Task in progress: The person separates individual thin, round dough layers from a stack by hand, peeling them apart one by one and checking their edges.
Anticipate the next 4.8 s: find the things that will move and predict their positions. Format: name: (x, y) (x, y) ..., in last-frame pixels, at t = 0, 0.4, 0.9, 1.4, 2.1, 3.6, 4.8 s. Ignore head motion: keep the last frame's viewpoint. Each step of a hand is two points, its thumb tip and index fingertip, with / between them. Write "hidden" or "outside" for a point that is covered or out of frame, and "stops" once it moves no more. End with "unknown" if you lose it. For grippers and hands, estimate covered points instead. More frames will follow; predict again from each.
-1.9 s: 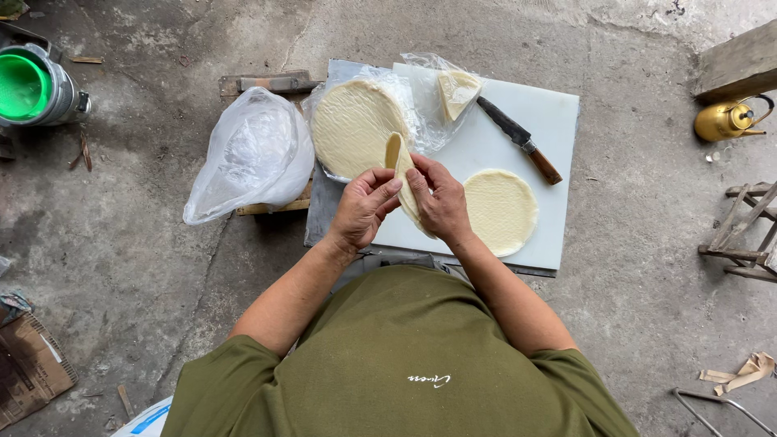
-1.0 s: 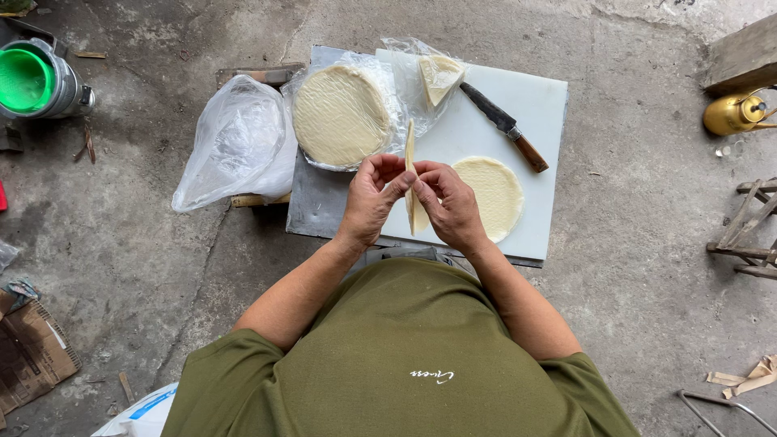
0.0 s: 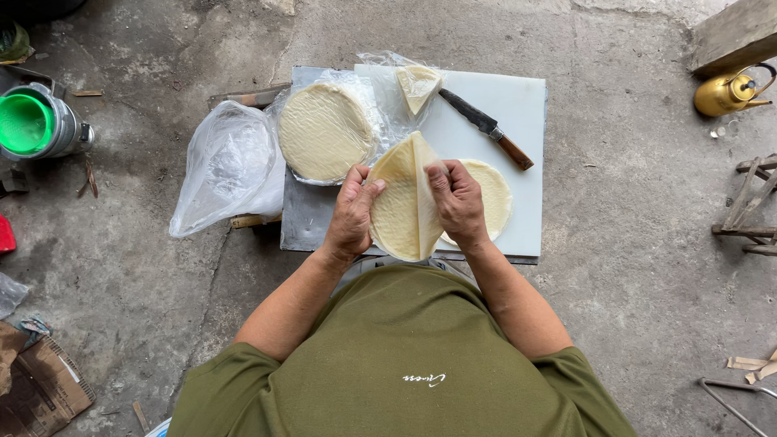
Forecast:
small stack of round dough sheets: (396, 204) (390, 190) (332, 166) (318, 170) (323, 186) (383, 193) (387, 188)
thin round dough sheet: (431, 192) (456, 186) (501, 203) (484, 188) (476, 192) (470, 193) (470, 193)
left hand: (378, 180)/(377, 177) (344, 175)/(349, 166) (285, 157)/(289, 152) (273, 162)/(276, 154) (283, 179)/(287, 171) (369, 180)/(369, 187) (392, 209)/(389, 209)
right hand: (436, 173)/(429, 173) (491, 163)/(479, 164) (552, 186)/(543, 190) (454, 195)/(463, 192) (459, 210)/(482, 190) (399, 204)/(394, 206) (401, 206)/(398, 208)

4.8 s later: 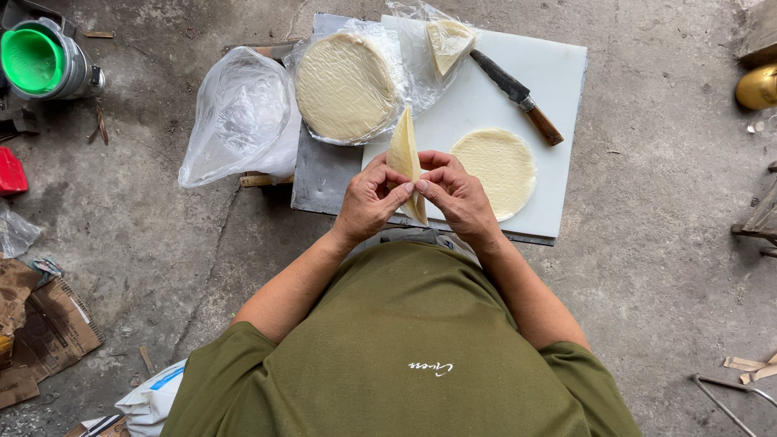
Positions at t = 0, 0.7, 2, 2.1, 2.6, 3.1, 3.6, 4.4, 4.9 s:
small stack of round dough sheets: (407, 165) (399, 177) (397, 168) (390, 176) (406, 179) (391, 156) (345, 151) (332, 162) (354, 164)
thin round dough sheet: hidden hidden hidden hidden (439, 170) (475, 164) (526, 204) (504, 178) (501, 178)
left hand: (410, 188)/(406, 188) (402, 170)/(391, 150) (388, 164)/(390, 149) (383, 156)/(393, 147) (395, 164)/(408, 155) (348, 148)/(363, 142) (303, 136)/(316, 125) (294, 147)/(306, 137) (319, 150)/(328, 139)
right hand: (420, 186)/(416, 187) (419, 185)/(418, 188) (400, 176)/(401, 167) (408, 166)/(408, 160) (447, 144)/(438, 143) (516, 152)/(507, 150) (577, 189)/(570, 186) (471, 190)/(475, 186) (497, 194)/(508, 187)

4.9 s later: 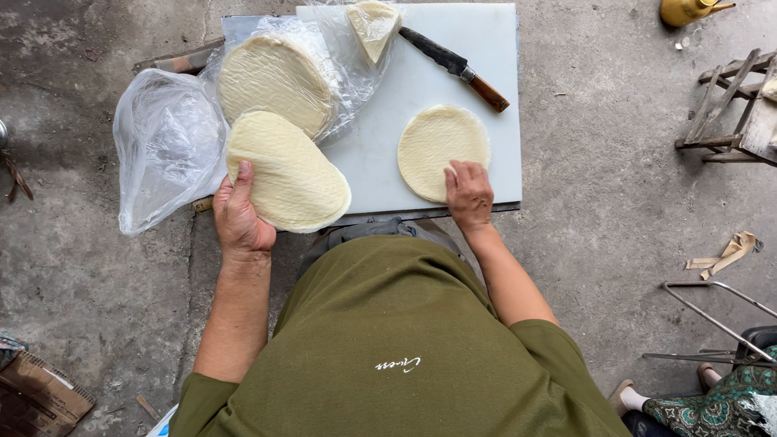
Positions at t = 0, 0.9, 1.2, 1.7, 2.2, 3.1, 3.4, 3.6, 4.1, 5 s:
small stack of round dough sheets: (287, 171) (325, 171) (332, 167) (350, 169) (355, 174) (339, 186) (336, 171) (326, 162) (229, 157) (259, 169)
thin round dough sheet: hidden hidden hidden hidden (390, 156) (398, 165) (414, 156) (422, 148) (528, 147) (445, 156)
left hand: (243, 164)/(253, 151) (293, 154)/(308, 146) (320, 169)/(324, 161) (341, 175)/(346, 176) (339, 176)/(329, 182) (317, 183)/(317, 156) (290, 164)/(298, 159) (274, 162)/(280, 160) (188, 157)/(195, 150) (220, 162)/(224, 158)
right hand: (445, 169)/(454, 159) (389, 178)/(391, 158) (346, 209)/(344, 166) (359, 186)/(359, 164) (399, 153)/(393, 154) (417, 145)/(403, 140) (443, 133)/(428, 128) (456, 134)/(445, 127) (521, 137)/(511, 147) (413, 183)/(416, 180)

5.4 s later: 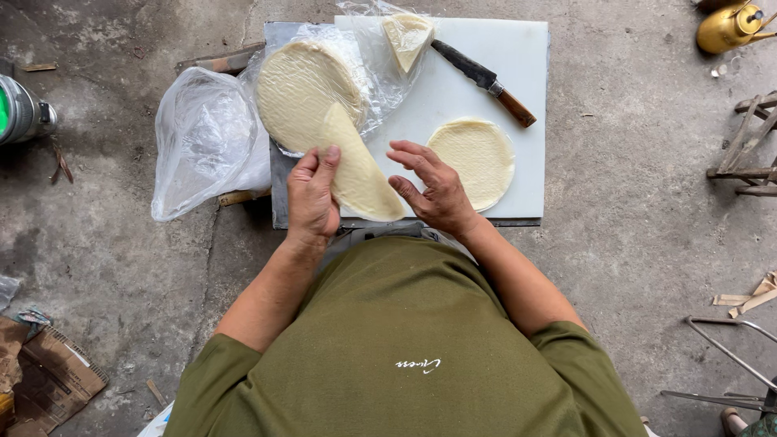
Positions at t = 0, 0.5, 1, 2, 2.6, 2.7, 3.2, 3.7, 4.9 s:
small stack of round dough sheets: (356, 168) (381, 163) (369, 160) (356, 162) (349, 160) (347, 156) (356, 158) (370, 155) (376, 186)
left hand: (331, 147)/(338, 146) (369, 172)/(373, 165) (342, 152)/(358, 143) (349, 174)/(358, 163) (375, 190)/(375, 178) (377, 193)/(376, 181) (359, 177)/(356, 160) (387, 195)/(386, 179) (371, 190)/(372, 179)
right hand: (394, 179)/(394, 157) (387, 185)/(385, 169) (386, 215)/(380, 202) (376, 194)/(375, 163) (381, 190)/(379, 169) (382, 189)/(381, 172) (382, 186)/(386, 178) (381, 175)/(386, 158) (400, 160)/(407, 149)

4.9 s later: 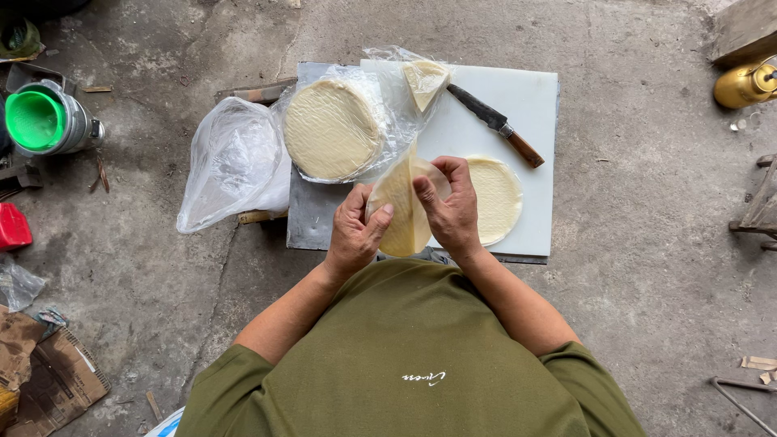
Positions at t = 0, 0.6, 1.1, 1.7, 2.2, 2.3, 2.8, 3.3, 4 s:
small stack of round dough sheets: (396, 204) (398, 202) (393, 208) (358, 184) (323, 176) (323, 177) (315, 185) (320, 187) (365, 181)
thin round dough sheet: (426, 195) (425, 198) (428, 204) (463, 188) (524, 180) (482, 193) (485, 192) (481, 191) (479, 199)
left hand: (391, 207)/(393, 197) (398, 202)/(404, 200) (378, 196)/(380, 203) (304, 169)/(312, 164) (276, 166)/(280, 163) (277, 169)/(280, 163) (278, 174)/(281, 167) (286, 174)/(288, 172) (332, 169)/(343, 168)
right hand: (420, 181)/(427, 172) (414, 191)/(424, 169) (433, 182)/(430, 175) (513, 168)/(500, 171) (477, 176)/(486, 177) (442, 205)/(461, 191) (453, 221)/(456, 218) (452, 224)/(453, 222) (367, 231)/(374, 210)

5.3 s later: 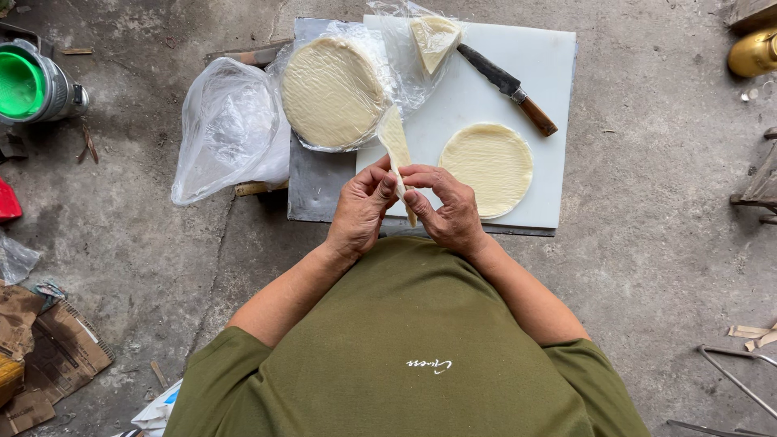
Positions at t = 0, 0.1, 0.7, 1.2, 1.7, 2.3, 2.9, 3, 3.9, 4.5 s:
small stack of round dough sheets: (397, 164) (396, 163) (398, 164) (402, 163) (409, 168) (400, 167) (393, 167) (403, 177) (402, 180) (398, 170)
left hand: (387, 178)/(395, 187) (389, 179)/(396, 188) (400, 183)/(407, 186) (401, 180)/(405, 182) (400, 182)/(406, 175) (397, 173)/(395, 177) (397, 161)/(393, 162) (390, 157)/(388, 160) (384, 158)/(382, 166) (404, 172)/(388, 151)
right hand: (405, 195)/(405, 183) (403, 196)/(403, 183) (409, 188)/(405, 181) (411, 187)/(412, 182) (420, 174)/(418, 170) (411, 179)/(422, 164) (409, 172)/(417, 167) (418, 162)/(425, 157) (432, 153)/(433, 150) (401, 157)/(405, 151)

